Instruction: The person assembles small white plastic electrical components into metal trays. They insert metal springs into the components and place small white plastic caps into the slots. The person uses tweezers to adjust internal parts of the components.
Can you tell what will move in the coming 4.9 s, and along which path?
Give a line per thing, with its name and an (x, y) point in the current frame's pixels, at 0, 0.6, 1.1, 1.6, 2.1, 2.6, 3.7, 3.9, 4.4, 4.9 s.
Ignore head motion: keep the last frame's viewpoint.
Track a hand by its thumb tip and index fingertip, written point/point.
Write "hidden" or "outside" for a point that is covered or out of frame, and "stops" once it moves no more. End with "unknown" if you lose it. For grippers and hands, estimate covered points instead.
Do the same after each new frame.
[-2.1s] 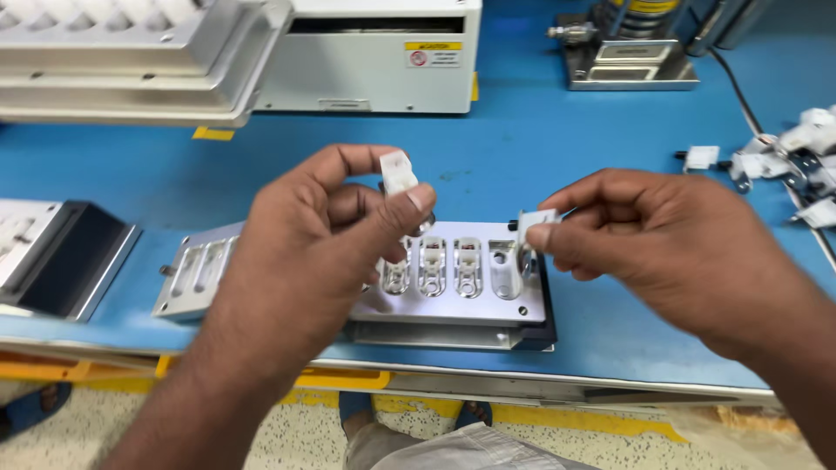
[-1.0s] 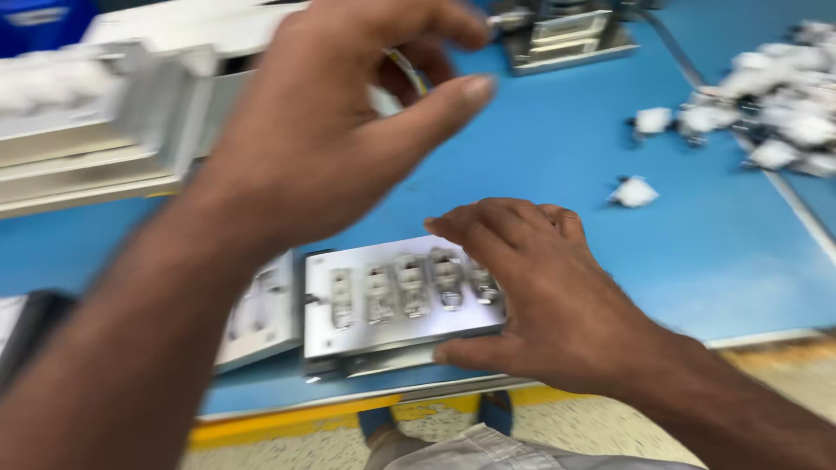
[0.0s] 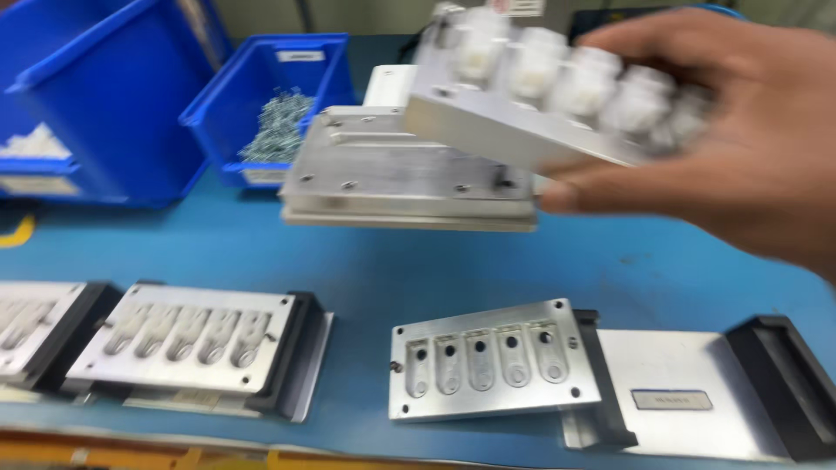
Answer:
five-slot metal tray: (562, 104) (412, 134) (418, 138) stops
five-slot metal tray: (334, 239) (285, 412) (316, 467) (318, 440) (274, 399) (484, 362) (435, 358) stops
five-slot metal tray: (490, 362) (490, 362) (490, 362) (490, 362) (574, 345) (714, 364) (713, 378) stops
white plastic switch component: outside outside outside outside outside outside outside outside outside (774, 357)
white plastic switch component: (686, 117) (484, 106) (495, 113) stops
white plastic switch component: outside outside outside outside outside outside outside outside (830, 221) (690, 350)
left hand: (279, 75)/outside outside/(226, 367) outside/(257, 405) outside/(259, 393) outside/(243, 326) (568, 446)/(481, 318) (756, 388)/(675, 272) outside outside/(822, 222) (742, 382)/(680, 336)
right hand: (583, 214)/(618, 90) (442, 158)/(466, 81) (527, 139)/(553, 80) (569, 267)/(543, 187) (604, 430)/(532, 267) (725, 445)/(645, 296) unknown

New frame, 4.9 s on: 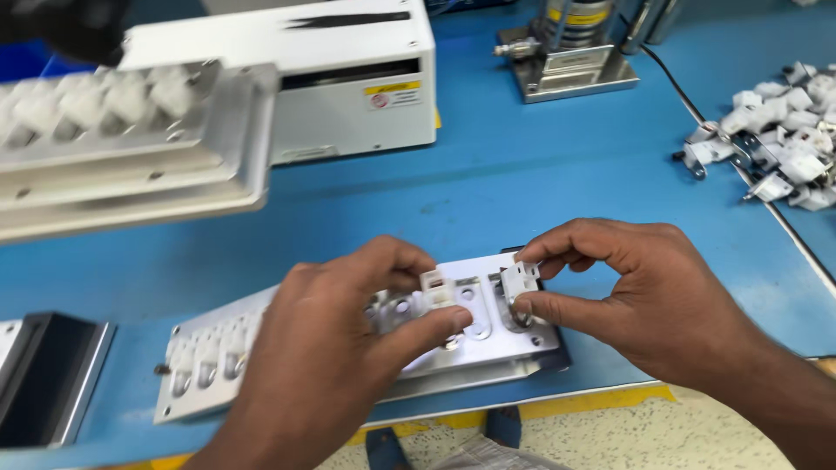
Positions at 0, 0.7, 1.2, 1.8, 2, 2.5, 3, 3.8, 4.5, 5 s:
white plastic switch component: (519, 285) (502, 297) stops
white plastic switch component: (438, 294) (465, 304) stops
white plastic switch component: hidden hidden (732, 258) outside (740, 172) (445, 269) (412, 335) (412, 335) hidden hidden
white plastic switch component: hidden hidden hidden (648, 113) (585, 92) (340, 383) (341, 337) (353, 230) (449, 282) (543, 183)
white plastic switch component: hidden hidden hidden (635, 94) (570, 69) (303, 387) (305, 318) (336, 275) (443, 283) (498, 287)
white plastic switch component: hidden hidden hidden hidden hidden hidden (271, 339) (328, 313) (371, 294) (401, 273)
left hand: (463, 319)/(431, 282) (510, 311)/(465, 258) (708, 155)/(692, 95) (677, 113)/(646, 100) (581, 64)/(569, 74) (258, 350)/(286, 322) (260, 286)/(294, 296) (303, 251)/(321, 250) (407, 264)/(410, 261) (473, 191)/(503, 220)
right hand: (529, 310)/(529, 268) (713, 159)/(709, 118) (745, 288)/(738, 251) outside (760, 199)/(734, 161) (460, 296)/(463, 250) (408, 296)/(389, 249) (409, 296)/(400, 272) (513, 296)/(492, 208) (552, 210)/(541, 154)

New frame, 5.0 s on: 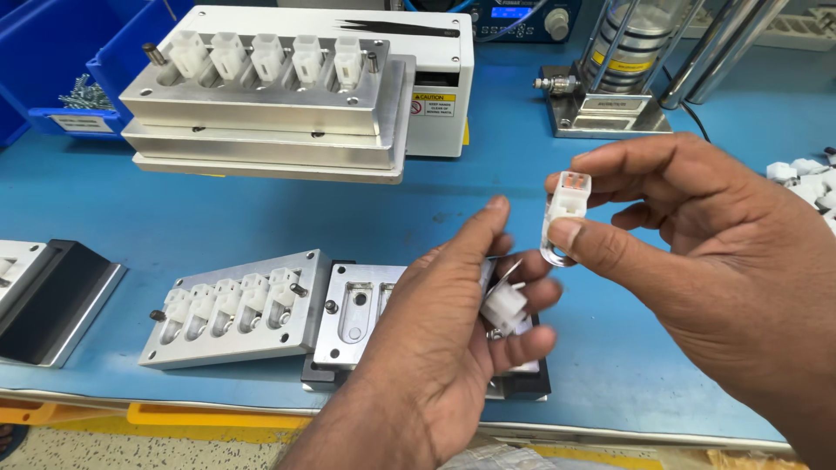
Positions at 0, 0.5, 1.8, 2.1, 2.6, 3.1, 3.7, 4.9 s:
black tweezers: (402, 29) (402, 29) (593, 203) (601, 235) (617, 245) (621, 223) (644, 222) (644, 222)
white plastic switch component: (567, 211) (518, 251) (454, 239) (464, 249) (452, 258) (424, 282) (424, 284) hidden
white plastic switch component: (504, 305) (482, 322) hidden hidden hidden hidden (341, 374) (383, 292)
white plastic switch component: (413, 272) (444, 259) (375, 274) (388, 282) (398, 288) (364, 317) (319, 359) (337, 331)
left hand: (497, 207)/(521, 242) (518, 221)/(533, 253) (466, 243)/(455, 237) (485, 259)/(471, 248) (481, 288)/(452, 242) (435, 303)/(427, 300) (322, 303)/(348, 303) (383, 306)/(402, 302)
right hand: (571, 237)/(570, 183) (561, 225)/(535, 181) (647, 169)/(598, 177) (606, 204)/(569, 210) (541, 226)/(513, 240) (575, 214)/(583, 202) (424, 311)/(428, 267) (395, 291)/(402, 266)

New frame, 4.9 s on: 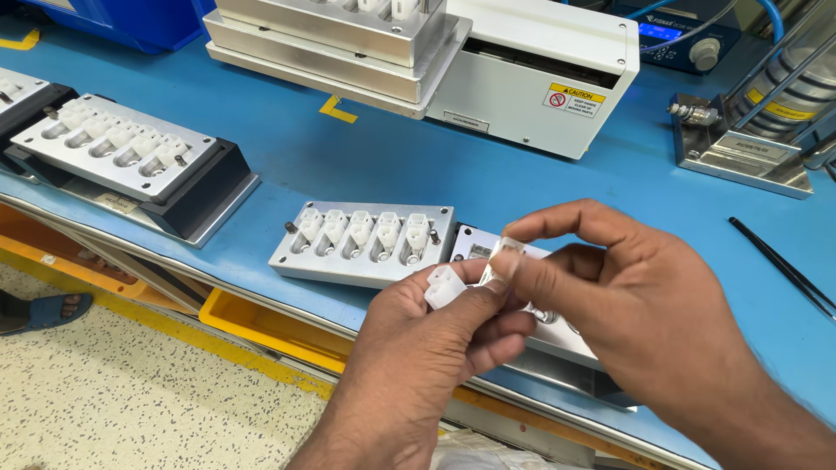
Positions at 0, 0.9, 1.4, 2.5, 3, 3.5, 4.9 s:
five-slot metal tray: (327, 16) (327, 16) (327, 16) (327, 16) (364, 22) (377, 23) (547, 299)
five-slot metal tray: (542, 300) (542, 300) (542, 300) (542, 300) (583, 306) (696, 122) (320, 0)
black tweezers: (784, 268) (764, 257) (548, 13) (552, 21) stops
white plastic switch component: (617, 314) (617, 314) (617, 314) (617, 314) (679, 324) hidden outside
white plastic switch component: (405, 7) (405, 7) (405, 7) (405, 7) (432, 19) hidden (624, 285)
white plastic switch component: (582, 300) (582, 300) (582, 300) (582, 300) (642, 309) hidden outside
white plastic switch component: hidden (547, 292) (547, 292) (547, 292) (595, 297) hidden outside
white plastic switch component: hidden (512, 280) (512, 280) (512, 280) (550, 283) hidden outside
white plastic switch component: (504, 261) (480, 271) (480, 271) (480, 271) (511, 271) hidden outside
white plastic switch component: (444, 286) (391, 257) (467, 192) hidden hidden hidden hidden
left hand: (500, 274)/(506, 278) (399, 258)/(411, 252) (490, 196)/(482, 184) (404, 221)/(406, 211) (371, 77)/(337, 14) (404, 70)/(368, 43) (579, 406)/(508, 245)
right hand: (516, 263)/(517, 245) (733, 270)/(741, 260) (577, 8)/outside (731, 315)/(778, 297) (616, 391)/(644, 269) (673, 247)/(725, 165) (627, 73)/(645, 38)

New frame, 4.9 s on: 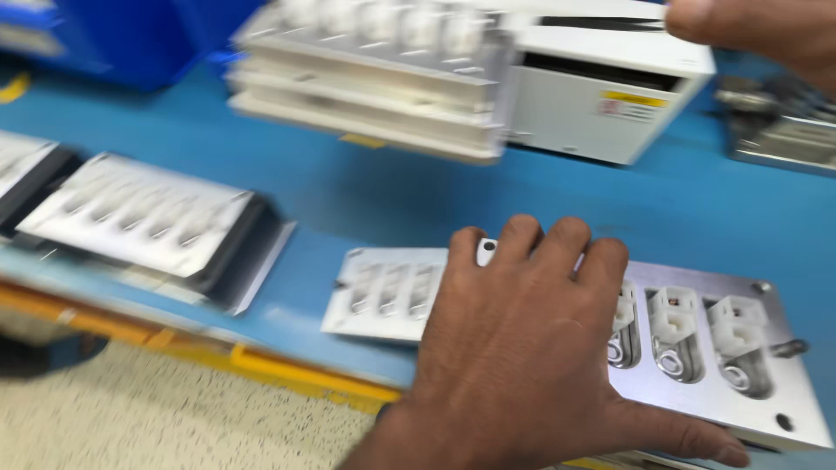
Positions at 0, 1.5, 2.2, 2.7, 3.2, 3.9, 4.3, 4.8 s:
five-slot metal tray: (640, 342) (652, 365) stops
white plastic switch component: (737, 329) (732, 363) stops
bunch of metal springs: hidden hidden (315, 10) outside outside (603, 274) (725, 263) (659, 313)
small metal spring: hidden hidden hidden hidden hidden hidden (782, 258) outside
left hand: (702, 468)/(579, 278) outside (336, 11)/(328, 2) unknown
right hand: (685, 71)/(694, 27) (790, 65)/(776, 85) outside outside/(835, 288) (701, 269)/(678, 280) (673, 271)/(641, 261) (816, 267)/(783, 261) outside

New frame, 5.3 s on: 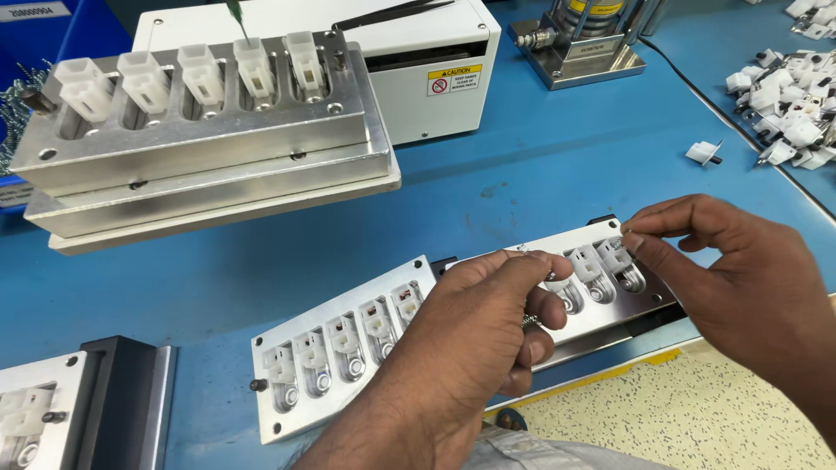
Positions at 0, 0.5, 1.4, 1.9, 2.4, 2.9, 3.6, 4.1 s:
bunch of metal springs: (538, 300) (531, 298) (520, 293) (542, 257) (565, 243) (515, 235) (514, 242) (509, 224)
small metal spring: hidden hidden hidden hidden (572, 237) (592, 204) (561, 249) hidden
left hand: (542, 267)/(571, 292) (581, 245)/(613, 310) (518, 278)/(542, 271) (551, 271)/(532, 240) (541, 252)/(552, 291) (491, 230)/(522, 280) (483, 241)/(526, 292) (505, 236)/(514, 301)
right hand: (638, 245)/(639, 232) (650, 237)/(619, 225) (608, 258)/(605, 245) (583, 252)/(560, 250) (601, 219)/(572, 229) (620, 205)/(618, 176) (581, 260)/(574, 244) (577, 232)/(561, 220)

